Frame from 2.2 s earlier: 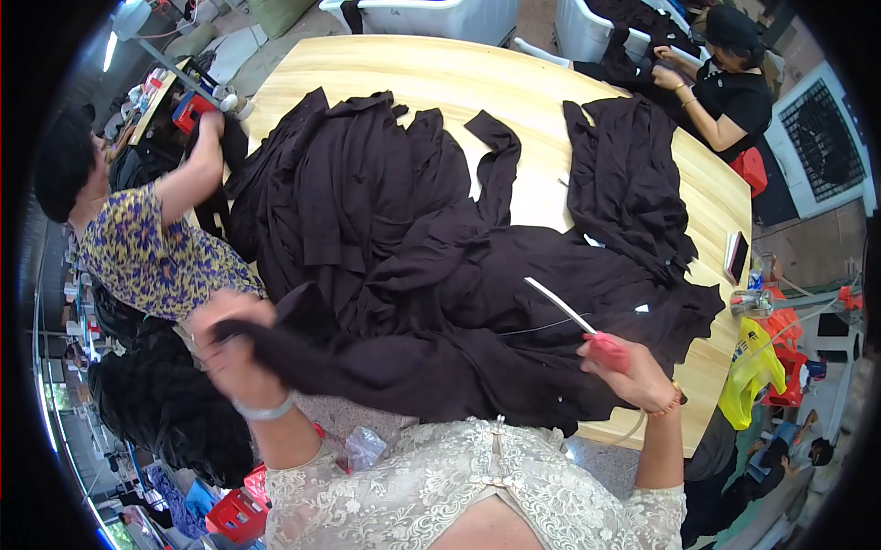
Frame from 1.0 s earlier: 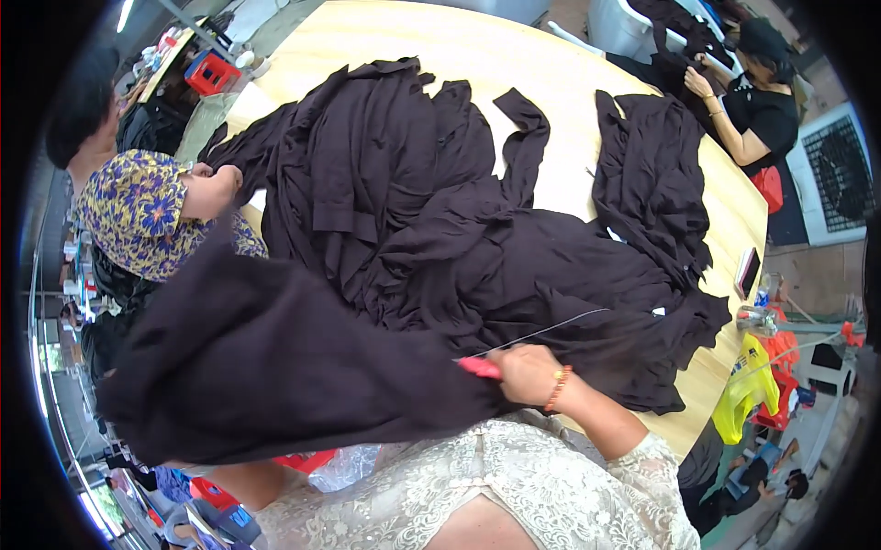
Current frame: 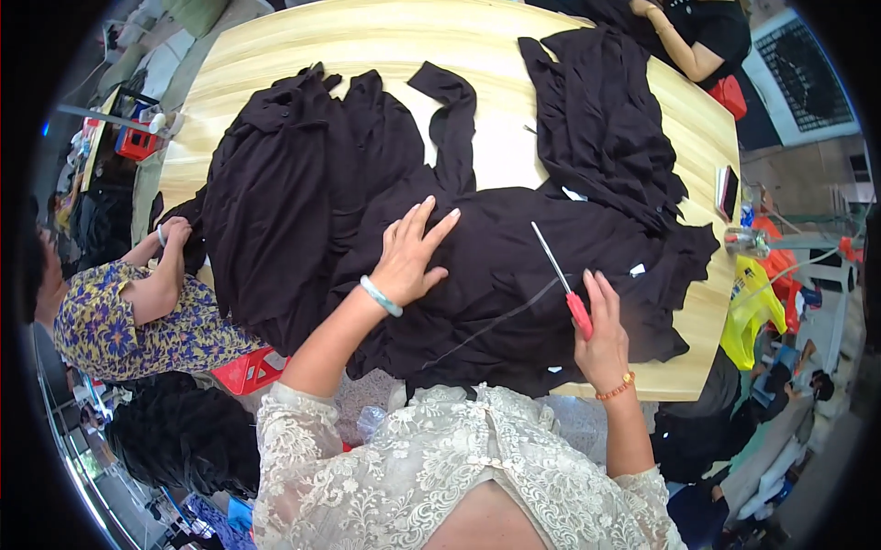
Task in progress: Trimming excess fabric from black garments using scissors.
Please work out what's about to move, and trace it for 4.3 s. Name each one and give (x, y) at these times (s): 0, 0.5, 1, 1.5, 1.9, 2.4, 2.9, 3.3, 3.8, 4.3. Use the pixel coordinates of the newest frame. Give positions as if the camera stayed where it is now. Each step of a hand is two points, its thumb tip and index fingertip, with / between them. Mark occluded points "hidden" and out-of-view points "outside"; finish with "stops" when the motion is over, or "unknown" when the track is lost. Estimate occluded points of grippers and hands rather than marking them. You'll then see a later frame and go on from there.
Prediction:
red air blow gun with metal nozzle: (577, 311) (616, 276) (697, 263) (700, 247) (647, 253) (619, 248) (556, 258) (389, 268) (749, 277) (637, 359)
black garment with loose white thread: (502, 289) (489, 288) (525, 290) (520, 286) (488, 287) (444, 280) (388, 298) (350, 305) (539, 299) (537, 289)
left hand: (439, 273)/(454, 212) (272, 168)/(268, 173) (468, 369)/(465, 337) (407, 309)/(375, 283) (363, 286)/(346, 274) (208, 300)/(214, 302) (199, 284)/(201, 274) (159, 331)/(167, 291) (511, 205)/(496, 146) (528, 309)/(530, 303)
right hand: (583, 319)/(591, 274) (603, 290)/(609, 268) (668, 268)/(678, 249) (679, 253)/(695, 229) (625, 262)/(632, 274) (597, 267)/(605, 279) (533, 304)/(536, 260) (384, 299)/(382, 286) (725, 291)/(725, 300) (632, 372)/(643, 355)

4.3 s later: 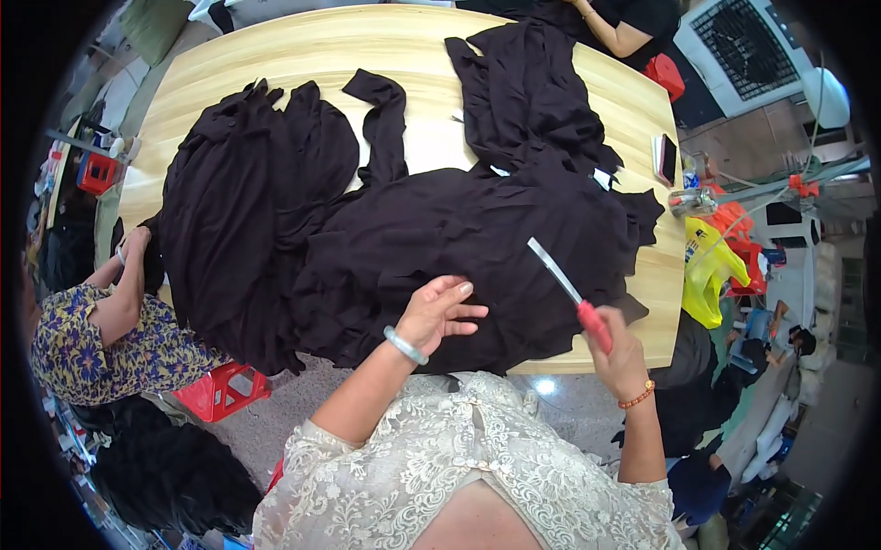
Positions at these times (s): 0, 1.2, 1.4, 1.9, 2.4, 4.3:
red air blow gun with metal nozzle: (591, 322) (567, 312) (572, 311) (565, 336) (549, 353) (533, 359)
black garment with loose white thread: (475, 268) (475, 268) (476, 262) (473, 265) (475, 264) (457, 267)
left hand: (466, 285)/(470, 282) (444, 283)/(435, 264) (461, 305)/(451, 282) (458, 317)/(454, 314) (445, 316)/(441, 310) (429, 351)/(426, 347)
right hand: (588, 336)/(596, 317) (571, 322)/(570, 307) (574, 325)/(572, 309) (571, 348)/(567, 331) (558, 367)/(561, 352) (551, 368)/(542, 352)

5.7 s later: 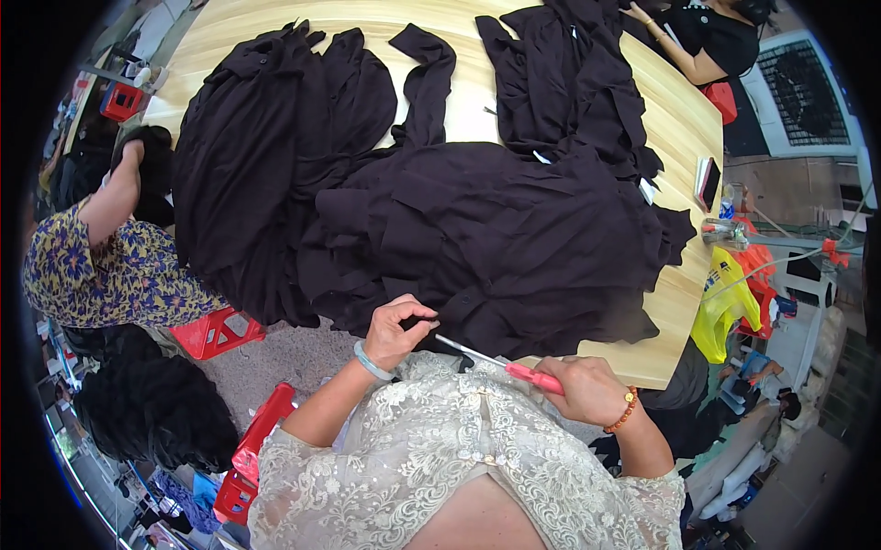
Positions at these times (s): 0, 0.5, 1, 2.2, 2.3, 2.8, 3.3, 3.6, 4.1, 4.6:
red air blow gun with metal nozzle: (531, 377) (558, 356) (590, 319) (548, 267) (593, 270) (584, 230) (757, 165) (632, 175) (611, 142) (739, 127)
black garment with loose white thread: (489, 247) (487, 239) (491, 237) (471, 228) (471, 228) (499, 257) (521, 153) (498, 191) (522, 238) (528, 129)
left hand: (431, 323)/(434, 316) (443, 283)/(445, 273) (429, 246)/(446, 235) (361, 168)/(365, 140) (408, 244)/(410, 217) (405, 311)/(410, 293) (360, 69)/(364, 42) (377, 134)/(381, 119) (501, 395)/(516, 388) (291, 47)/(301, 30)
right hand: (546, 389)/(544, 371) (562, 371)/(561, 354) (590, 327)/(586, 310) (541, 272)/(545, 262) (578, 274)/(587, 279) (556, 260)/(585, 248) (709, 171)/(713, 169) (604, 201)/(619, 181) (573, 166)/(606, 157) (701, 133)/(702, 144)

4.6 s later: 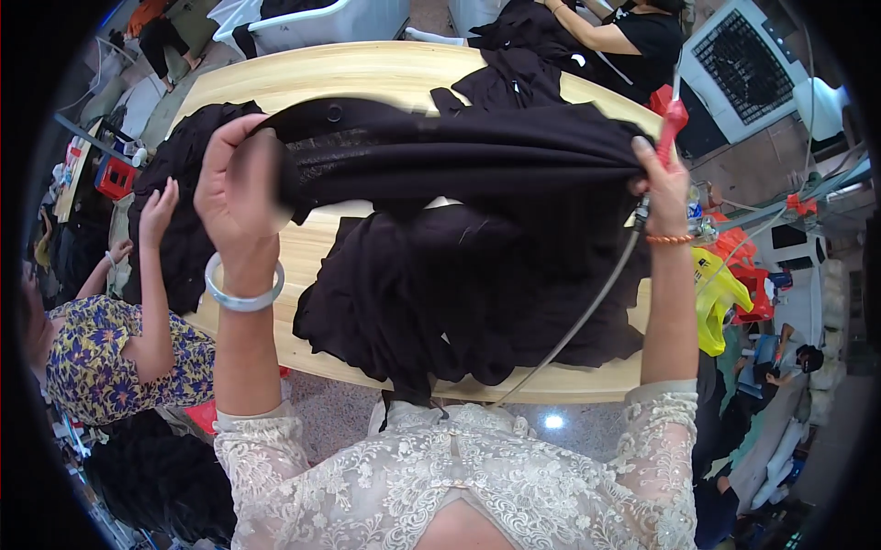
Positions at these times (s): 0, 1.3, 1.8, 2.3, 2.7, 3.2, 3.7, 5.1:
red air blow gun with metal nozzle: (669, 126) (537, 395) (531, 387) (549, 346) (546, 361) (539, 373) (524, 391) (473, 327)
black garment with loose white thread: (475, 186) (481, 285) (471, 283) (477, 284) (472, 286) stops
left hand: (282, 144)/(288, 129) (445, 318)/(446, 329) (444, 318)/(445, 326) (433, 281)/(433, 255) (428, 348)/(420, 337) (430, 360)/(428, 356) (422, 356)/(419, 352) (422, 368)/(420, 366)
right hand: (636, 146)/(641, 155) (539, 410)/(547, 400) (537, 401)/(542, 387) (548, 354)/(544, 335) (548, 372)/(543, 353) (546, 382)/(538, 364) (537, 399)/(531, 383) (471, 344)/(470, 330)

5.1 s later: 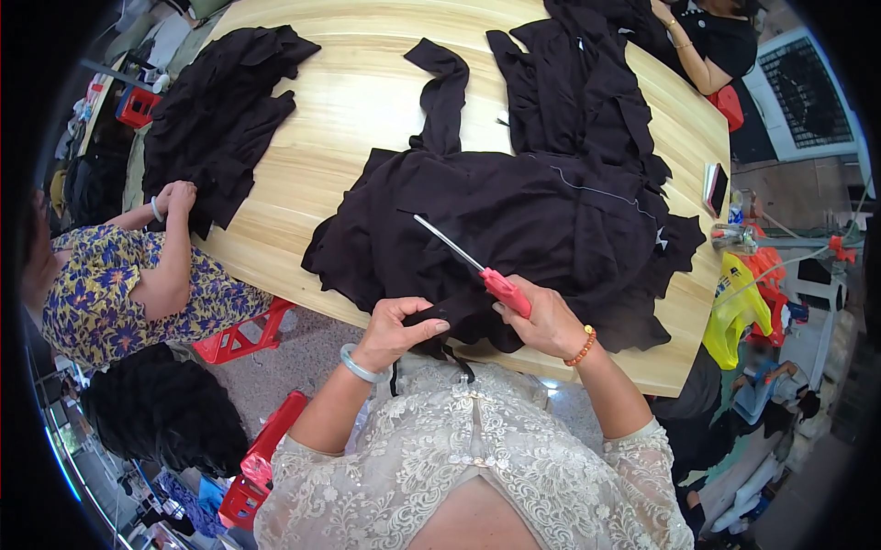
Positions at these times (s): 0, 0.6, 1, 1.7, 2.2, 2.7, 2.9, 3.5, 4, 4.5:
red air blow gun with metal nozzle: (504, 290) (555, 360) (552, 367) (564, 346) (601, 239) (414, 285) (546, 237) (467, 282) (670, 256) (672, 235)
black garment with loose white thread: (502, 245) (499, 247) (501, 248) (509, 250) (415, 252) (147, 234) (243, 186) (286, 173) stops
black garment: hidden hidden hidden hidden hidden (508, 218) (508, 218) (513, 240) (500, 246) (510, 237)
left hand: (444, 326)/(442, 323) (448, 317)/(443, 312) (448, 314)/(443, 309) (454, 223)/(457, 217) (243, 258)/(238, 243) (83, 130)/(89, 95) (224, 49)/(219, 33) (365, 216)/(351, 188) (396, 264)/(367, 215) (372, 193)/(370, 186)
right hand: (499, 309)/(500, 292) (556, 381)/(562, 361) (554, 385)/(558, 365) (564, 357)/(564, 339) (601, 264)/(599, 216) (444, 296)/(425, 268) (539, 249)/(544, 235) (460, 311)/(471, 301) (633, 261)/(653, 251) (648, 251)/(651, 240)

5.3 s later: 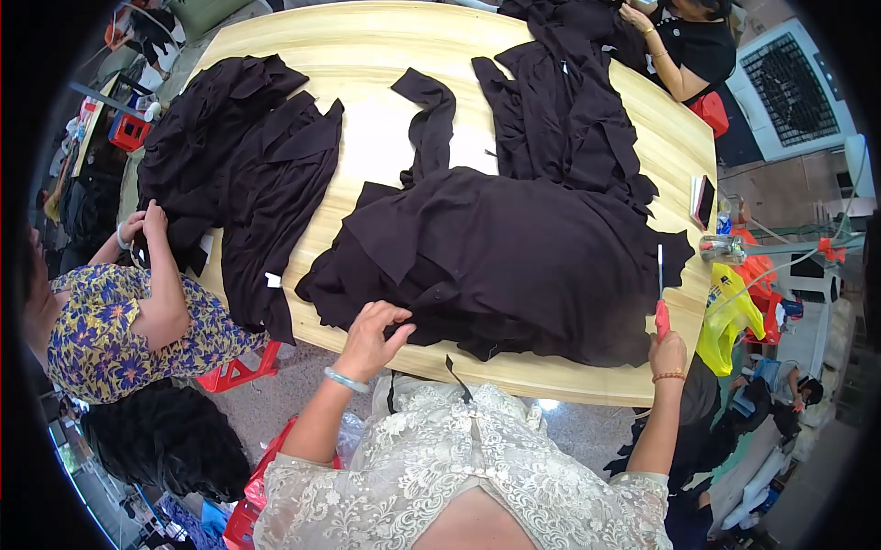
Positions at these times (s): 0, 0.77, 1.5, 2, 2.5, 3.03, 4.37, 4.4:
red air blow gun with metal nozzle: (662, 318) (538, 339) (521, 333) (518, 345) (534, 346) (521, 354) (522, 361) (521, 362)
black garment: (509, 264) (502, 262) (493, 260) (490, 260) (497, 263) (490, 262) (483, 265) (483, 265)
left hand: (408, 327)/(405, 315) (445, 270)/(446, 283) (417, 247)/(417, 256) (429, 262)/(432, 270) (446, 309)/(440, 304) (433, 310)/(427, 304) (397, 341)/(395, 324) (397, 339)/(394, 320)
right hand: (654, 336)/(660, 340) (537, 354)/(551, 345) (523, 346)/(529, 331) (525, 359)/(529, 346) (540, 357)/(539, 342) (529, 367)/(536, 356) (527, 369)/(525, 354) (527, 370)/(524, 355)

